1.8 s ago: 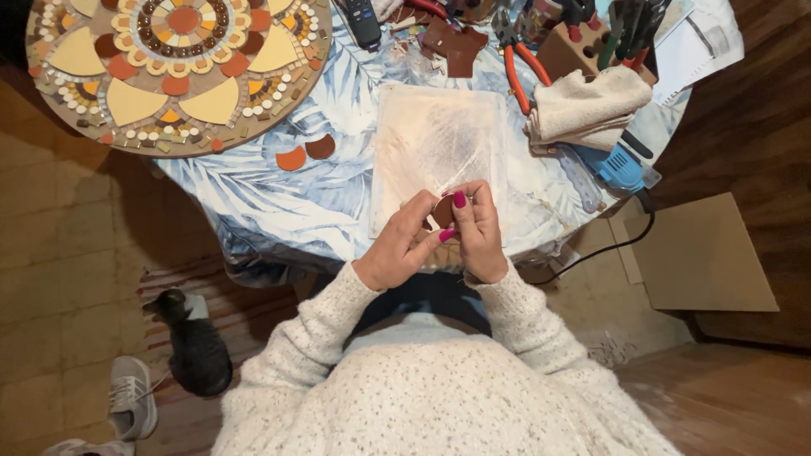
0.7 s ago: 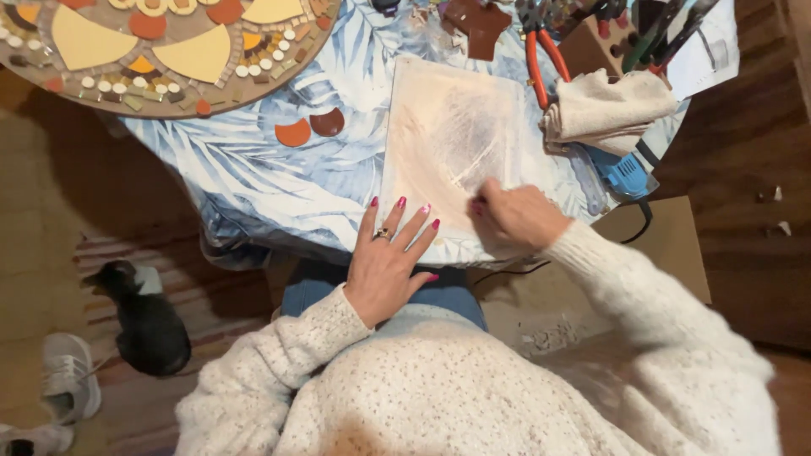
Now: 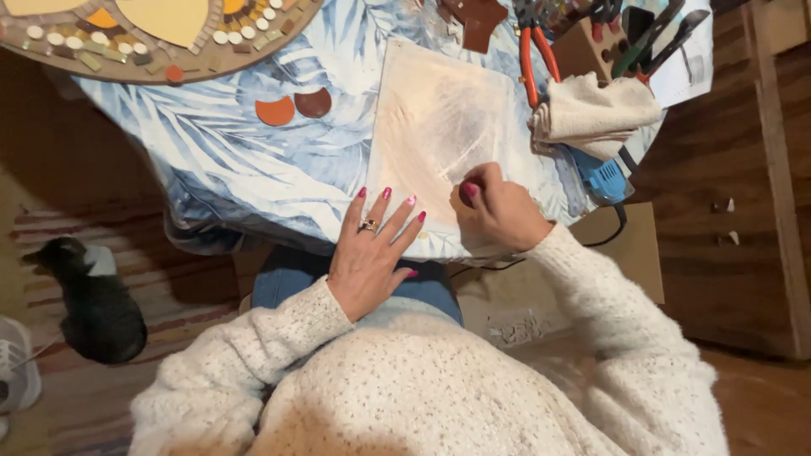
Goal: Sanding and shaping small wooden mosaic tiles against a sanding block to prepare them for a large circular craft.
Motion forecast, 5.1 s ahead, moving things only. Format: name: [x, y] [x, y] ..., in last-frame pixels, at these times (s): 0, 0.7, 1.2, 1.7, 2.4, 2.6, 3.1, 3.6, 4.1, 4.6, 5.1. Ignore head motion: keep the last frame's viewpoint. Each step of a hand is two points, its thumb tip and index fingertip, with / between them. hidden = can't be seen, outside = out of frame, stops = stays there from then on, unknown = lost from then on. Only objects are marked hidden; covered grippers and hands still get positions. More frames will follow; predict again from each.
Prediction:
brown scallop-shaped mosaic tile: [465, 194] [461, 199] [422, 160] [380, 115] [427, 173] [394, 108] [430, 146] [463, 181] [493, 214] [481, 217] hidden
left hand: [412, 276]/[421, 217] [408, 273]/[423, 213] [398, 270]/[420, 215] [392, 265]/[410, 208] [398, 274]/[418, 214] [400, 271]/[418, 209] [416, 277]/[432, 220] [413, 277]/[429, 219] stops
right hand: [470, 191]/[478, 177] [465, 205]/[473, 190] [414, 167]/[430, 163] [372, 121]/[391, 118] [418, 182]/[436, 174] [383, 111]/[398, 102] [440, 202]/[454, 191] [484, 234]/[469, 212] [496, 216]/[490, 210] [478, 228]/[486, 212] [421, 165]/[432, 153]

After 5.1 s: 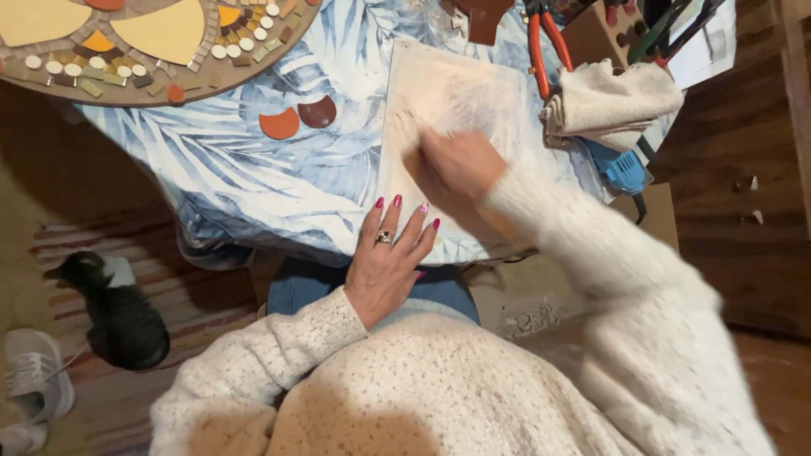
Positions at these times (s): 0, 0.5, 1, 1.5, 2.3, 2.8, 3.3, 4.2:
brown scallop-shaped mosaic tile: hidden hidden hidden [489, 201] [463, 192] [461, 205] [450, 223] [442, 223]
left hand: [416, 277]/[432, 224] [422, 282]/[432, 227] [429, 287]/[435, 221] [470, 267]/[466, 202] [418, 161]/[486, 157] [442, 195]/[473, 188] [435, 208]/[467, 201] [394, 190]/[449, 187]
right hand: [424, 158]/[435, 145] [405, 142]/[424, 132] [530, 213]/[534, 204] [497, 195]/[492, 185] [474, 190]/[476, 161] [451, 225]/[457, 172] [465, 220]/[457, 192] [451, 229]/[460, 209]

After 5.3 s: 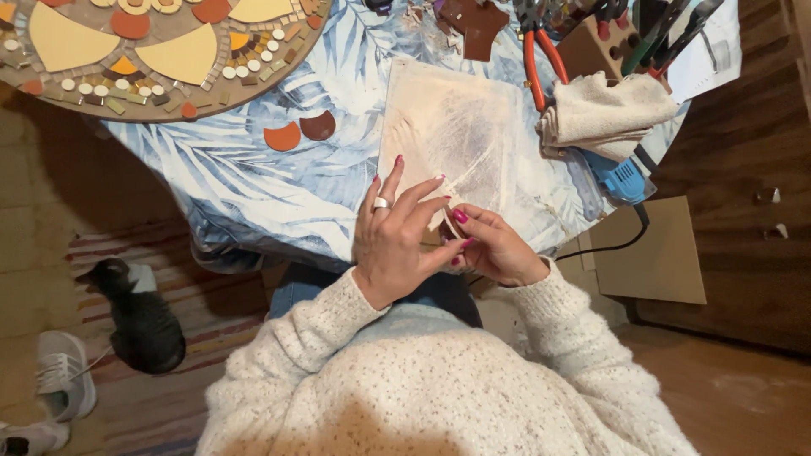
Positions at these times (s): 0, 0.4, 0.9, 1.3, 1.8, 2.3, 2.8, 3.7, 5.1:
brown scallop-shaped mosaic tile: [452, 224] [456, 183] [421, 109] [423, 108] [430, 98] [436, 89] [482, 175] hidden hidden
left hand: [456, 242]/[445, 203] [448, 261]/[435, 208] [436, 288]/[451, 242] [434, 287]/[451, 241] [429, 283]/[451, 238] [429, 283]/[452, 238] [434, 280]/[452, 233] [446, 231]/[441, 186] [434, 282]/[456, 234]
right hand: [466, 217]/[446, 214] [466, 184]/[467, 189] [423, 114]/[431, 97] [425, 111]/[432, 93] [532, 242]/[509, 223] [438, 92]/[457, 72] [484, 185]/[491, 171] [457, 200]/[458, 192] [457, 108]/[476, 79]

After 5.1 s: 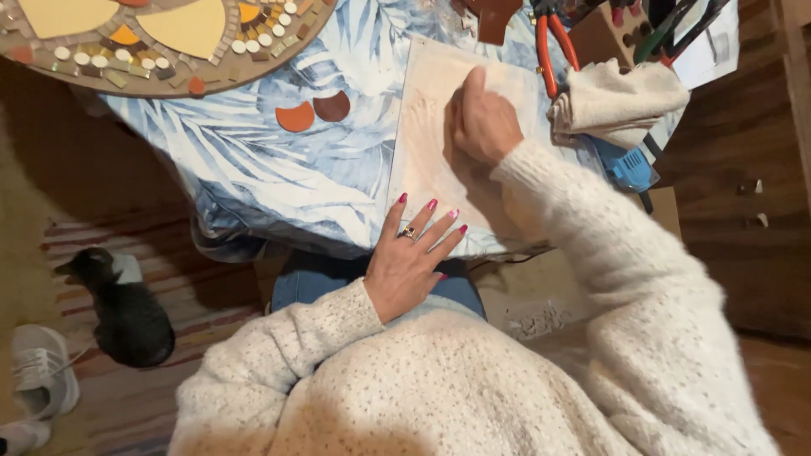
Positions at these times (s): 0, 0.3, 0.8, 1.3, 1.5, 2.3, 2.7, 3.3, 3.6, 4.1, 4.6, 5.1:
brown scallop-shaped mosaic tile: hidden hidden [455, 69] [477, 106] [485, 120] [459, 173] [441, 211] [440, 215] [440, 218] [444, 216] [444, 212] [431, 126]
left hand: [437, 275]/[461, 227] [437, 275]/[460, 228] [436, 272]/[461, 225] [434, 272]/[460, 225] [433, 274]/[459, 226] [435, 275]/[458, 228] [389, 165]/[461, 154] [384, 182]/[442, 155] [370, 181]/[461, 171] [363, 177]/[463, 163] [397, 214]/[451, 151] [435, 269]/[440, 228]
right hand: [461, 100]/[482, 71] [490, 210]/[496, 194] [459, 60]/[483, 44] [523, 227]/[507, 215] [484, 119]/[498, 98] [536, 207]/[520, 201] [457, 203]/[441, 177] [401, 189]/[418, 119] [436, 149]/[447, 100] [512, 183]/[511, 186] [448, 211]/[449, 212] [421, 132]/[448, 124]

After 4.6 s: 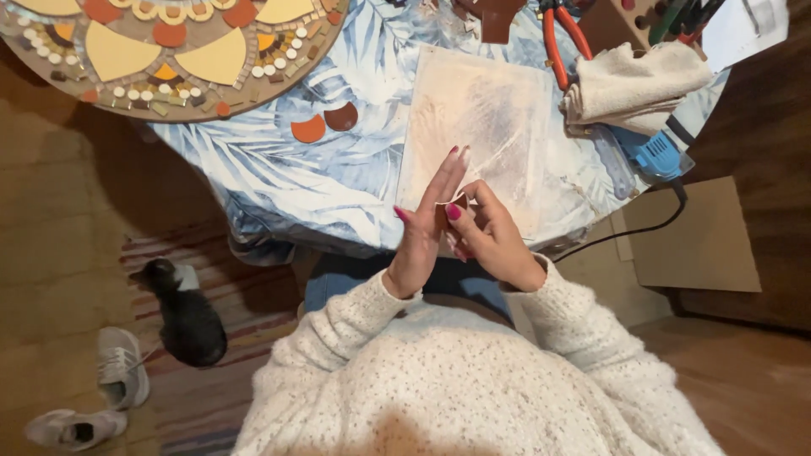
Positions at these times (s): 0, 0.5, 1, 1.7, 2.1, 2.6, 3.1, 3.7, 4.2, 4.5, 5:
brown scallop-shaped mosaic tile: [451, 212] [443, 132] [450, 159] [461, 204] [463, 207] [455, 206] [454, 199] [451, 197] [450, 196] [449, 204] [446, 218]
left hand: [394, 210]/[452, 152] [449, 269]/[450, 229] [453, 277]/[449, 224] [468, 214]/[450, 204] [463, 186]/[450, 204] [442, 176]/[442, 203] [438, 221]/[441, 170] [438, 239]/[443, 169] [445, 231]/[443, 168] [420, 200]/[450, 174] [407, 180]/[458, 184]
right hand: [454, 210]/[457, 212] [433, 139]/[460, 130] [495, 221]/[507, 209] [475, 197]/[473, 204] [472, 198]/[471, 207] [475, 192]/[465, 205] [473, 191]/[459, 201] [455, 219]/[456, 185] [477, 199]/[454, 181] [464, 203]/[457, 178] [402, 193]/[408, 134]

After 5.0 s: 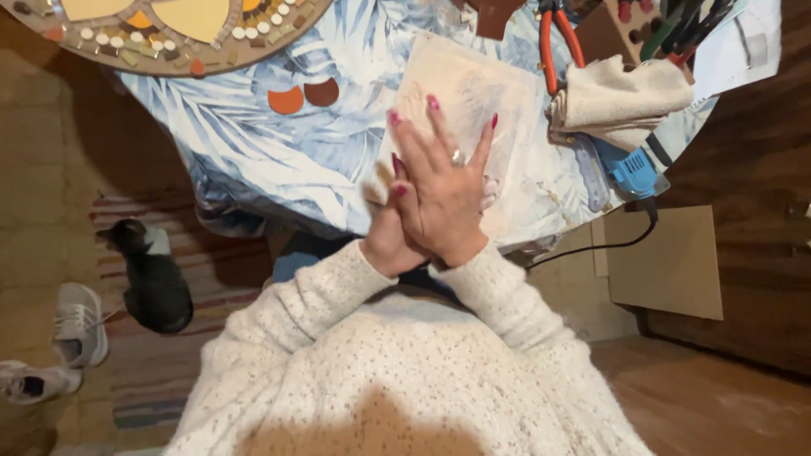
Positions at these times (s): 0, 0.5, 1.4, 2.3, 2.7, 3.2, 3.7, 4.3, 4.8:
brown scallop-shaped mosaic tile: [434, 208] [430, 222] [430, 212] [444, 222] [448, 211] [454, 208] [440, 167] [428, 129] hidden
left hand: [398, 166]/[450, 176] [370, 154]/[465, 198] [368, 217]/[433, 197] [404, 280]/[436, 191] [403, 274]/[429, 186] [393, 264]/[407, 162] [452, 266]/[447, 154] [435, 275]/[441, 230] [434, 277]/[438, 223]
right hand: [391, 177]/[404, 117] [501, 154]/[502, 122] [424, 219]/[425, 224] [442, 226]/[441, 216] [444, 214]/[440, 205] [458, 209]/[447, 206] [427, 232]/[418, 213] [426, 135]/[448, 130] [529, 237]/[513, 227]

